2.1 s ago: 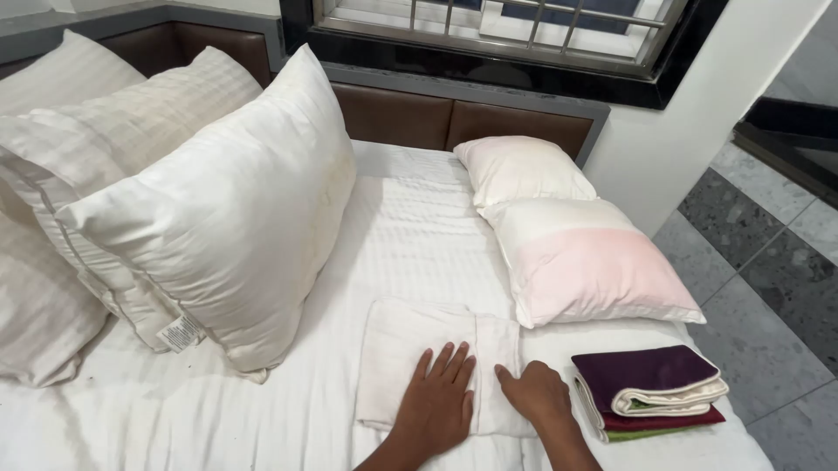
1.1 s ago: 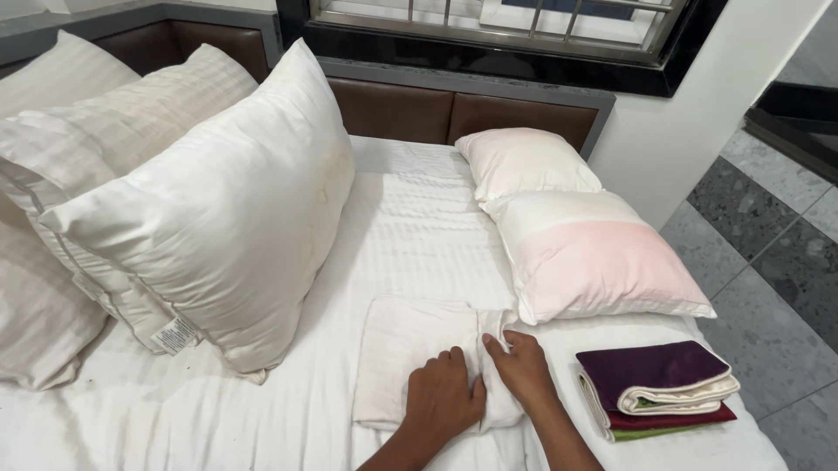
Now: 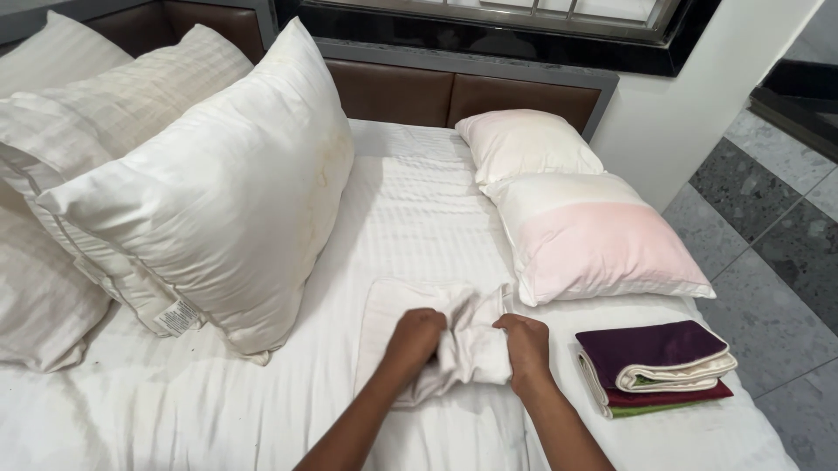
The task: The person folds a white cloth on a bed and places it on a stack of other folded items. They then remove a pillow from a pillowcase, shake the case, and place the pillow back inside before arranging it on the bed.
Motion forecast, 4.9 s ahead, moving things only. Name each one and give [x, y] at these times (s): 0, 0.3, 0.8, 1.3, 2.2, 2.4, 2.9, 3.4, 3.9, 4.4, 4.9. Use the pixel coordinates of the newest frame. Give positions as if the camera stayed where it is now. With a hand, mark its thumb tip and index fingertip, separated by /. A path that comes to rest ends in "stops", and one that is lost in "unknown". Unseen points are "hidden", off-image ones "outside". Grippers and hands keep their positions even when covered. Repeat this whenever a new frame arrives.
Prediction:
white folded cloth: [435, 340] [428, 335] [418, 334] [414, 332] [412, 343] [413, 338] [409, 345] [415, 343] [413, 351] [416, 346] [419, 332]
left hand: [443, 321]/[443, 339] [411, 291]/[410, 309] [407, 288]/[399, 306] [410, 291]/[403, 309] [446, 345]/[444, 343] [458, 376]/[458, 336] [434, 365]/[438, 355] [409, 330]/[410, 307] [404, 331]/[400, 302] [377, 323]/[358, 315] [382, 325]/[373, 332]
right hand: [500, 323]/[493, 324] [461, 324]/[456, 317] [445, 324]/[451, 298] [403, 365]/[420, 317] [488, 296]/[468, 303] [476, 299]/[481, 282] [441, 308]/[457, 290] [412, 324]/[443, 298] [416, 329]/[445, 297] [452, 330]/[474, 350] [445, 335]/[445, 333]

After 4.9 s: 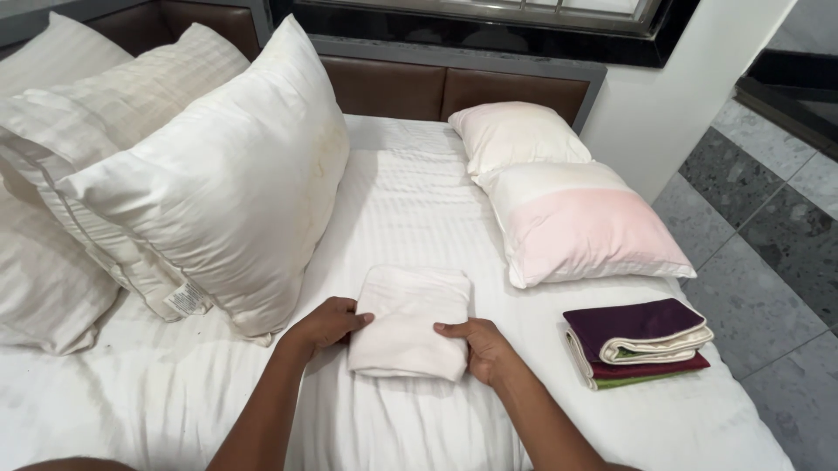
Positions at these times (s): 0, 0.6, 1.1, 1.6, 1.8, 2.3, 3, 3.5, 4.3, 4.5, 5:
white folded cloth: [411, 323] [430, 294] [427, 305] [427, 328] [424, 327] [428, 330] [421, 329] [418, 337] [417, 337] [422, 333] [561, 282]
left hand: [374, 317]/[366, 324] [382, 288]/[365, 287] [379, 271]/[378, 278] [399, 324]/[373, 313] [401, 323]/[365, 312] [397, 320]/[376, 332] [393, 359]/[428, 304] [396, 319]/[387, 292] [397, 349]/[352, 321] [398, 334]/[371, 330] [526, 303]/[523, 305]
right hand: [436, 325]/[437, 324] [457, 301]/[466, 284] [464, 288]/[463, 292] [455, 312]/[459, 312] [451, 314]/[466, 324] [458, 321]/[470, 323] [409, 336]/[442, 286] [435, 313]/[472, 277] [438, 346]/[459, 351] [447, 345]/[461, 349] [608, 277]/[622, 279]

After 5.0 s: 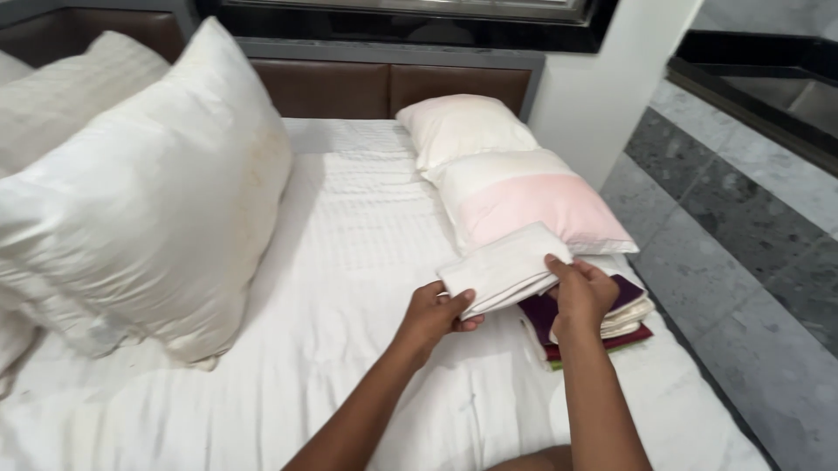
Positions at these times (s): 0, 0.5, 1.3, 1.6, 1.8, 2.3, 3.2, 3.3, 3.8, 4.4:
white folded cloth: [505, 268] [554, 272] [542, 284] [543, 282] [546, 285] [544, 287] [549, 279] [556, 280] [556, 270] [556, 270]
stack of purple, red and green folded covers: [589, 321] [589, 321] [589, 321] [586, 343] [591, 342] [601, 341] [601, 322] stops
bare white pillow with yellow stain: [164, 203] [164, 203] [164, 203] [164, 203] [164, 203] [164, 203] [164, 203] [164, 203] [155, 188] [166, 175]
left hand: [471, 292]/[471, 293] [532, 286]/[511, 292] [527, 299]/[507, 303] [524, 304]/[494, 305] [535, 303]/[502, 310] [536, 318]/[494, 306] [497, 297]/[485, 297] [475, 299]/[460, 294] [241, 242]/[237, 221] [31, 200]/outside
right hand: [549, 259]/[563, 260] [598, 277]/[610, 277] [580, 289]/[593, 286] [582, 304]/[605, 306] [576, 298]/[603, 306] [597, 309]/[609, 304] [520, 269]/[561, 249] [487, 265]/[514, 243] [367, 267]/[373, 242] [120, 264]/[141, 179]

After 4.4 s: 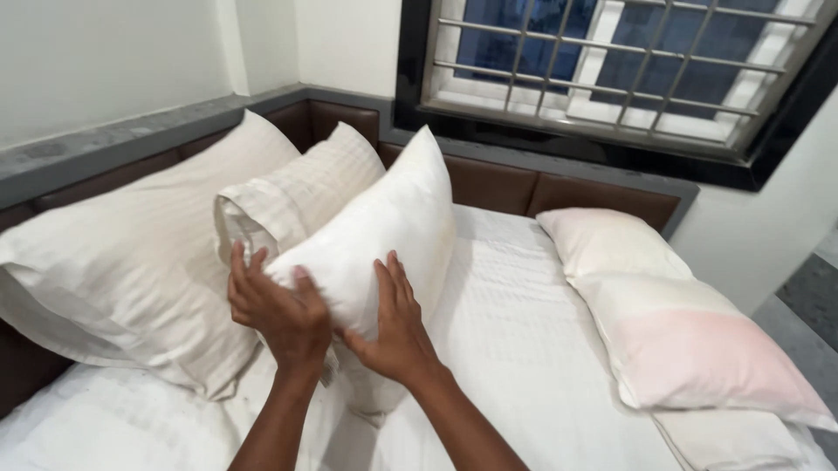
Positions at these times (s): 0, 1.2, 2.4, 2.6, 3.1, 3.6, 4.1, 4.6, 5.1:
bare white pillow with yellow stain: [380, 255] [405, 234] [427, 193] [403, 212] [288, 300] stops
pillow in cream striped pillowcase: [299, 203] [311, 206] [335, 235] [361, 261] [400, 285] [397, 279] [420, 289] [491, 328] [513, 375]
left hand: [310, 270]/[262, 250] [313, 269]/[285, 258] [331, 335]/[348, 264] [425, 362]/[438, 297] [520, 392]/[518, 354] [503, 317]/[506, 306] [325, 263]/[319, 274] [287, 278]/[344, 280] [361, 348]/[364, 374]
right hand: [346, 331]/[377, 262] [357, 299]/[394, 238] [306, 366]/[338, 290] [309, 410]/[352, 333] unknown

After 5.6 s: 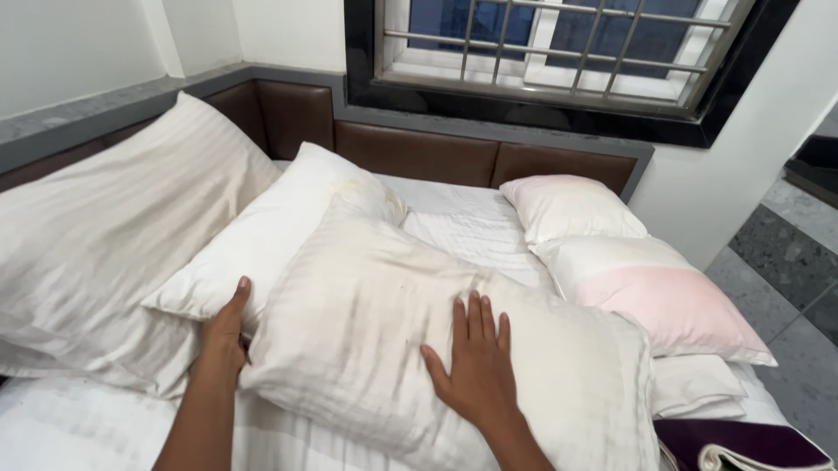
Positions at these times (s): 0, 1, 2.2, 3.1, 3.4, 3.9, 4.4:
bare white pillow with yellow stain: [268, 242] [206, 236] [184, 247] [383, 270] stops
pillow in cream striped pillowcase: [445, 347] [463, 365] [463, 365] [463, 365] [463, 365] [463, 365] [462, 374]
left hand: [251, 282]/[246, 301] [167, 275]/[62, 293] [139, 284]/[95, 324] [285, 295]/[269, 244] [396, 324]/[399, 294] [409, 333]/[401, 300] [517, 374]/[500, 326]
right hand: [430, 348]/[462, 297] [445, 342]/[469, 305] [523, 360]/[529, 336] [525, 358]/[530, 334] [525, 359]/[530, 335] [572, 364]/[586, 343] [652, 371]/[645, 369]

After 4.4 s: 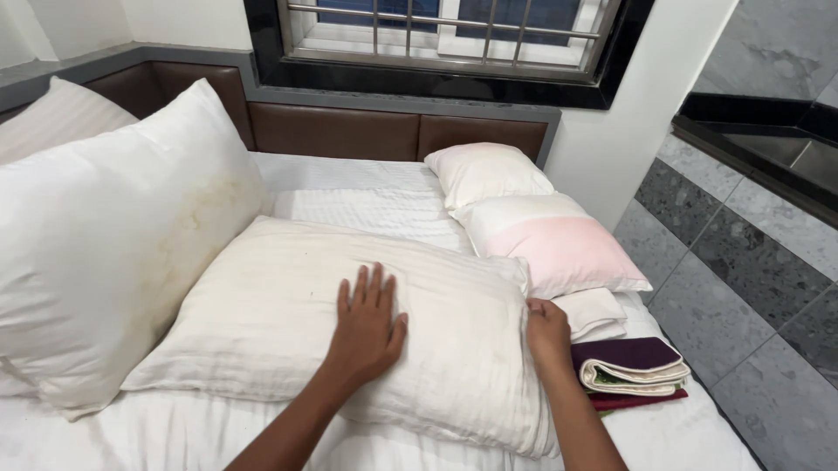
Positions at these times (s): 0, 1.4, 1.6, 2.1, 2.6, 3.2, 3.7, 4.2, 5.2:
pillow in cream striped pillowcase: [360, 327] [339, 330] [338, 328] [346, 311] [344, 311] [338, 312] [342, 314] [339, 309] [346, 305]
left hand: [402, 317]/[386, 277] [465, 357]/[490, 313] [461, 351]/[488, 312] [511, 346]/[486, 289] [521, 382]/[499, 299] [421, 376]/[458, 294] [471, 363]/[456, 316] [495, 263]/[488, 234] [462, 234]/[476, 235]
right hand: [530, 303]/[528, 303] [505, 311]/[509, 307] [507, 325]/[526, 347] [511, 307]/[501, 309] [508, 316]/[505, 292] [515, 309]/[502, 304] [510, 277]/[496, 289] [494, 290]/[493, 269] [499, 299]/[506, 278]

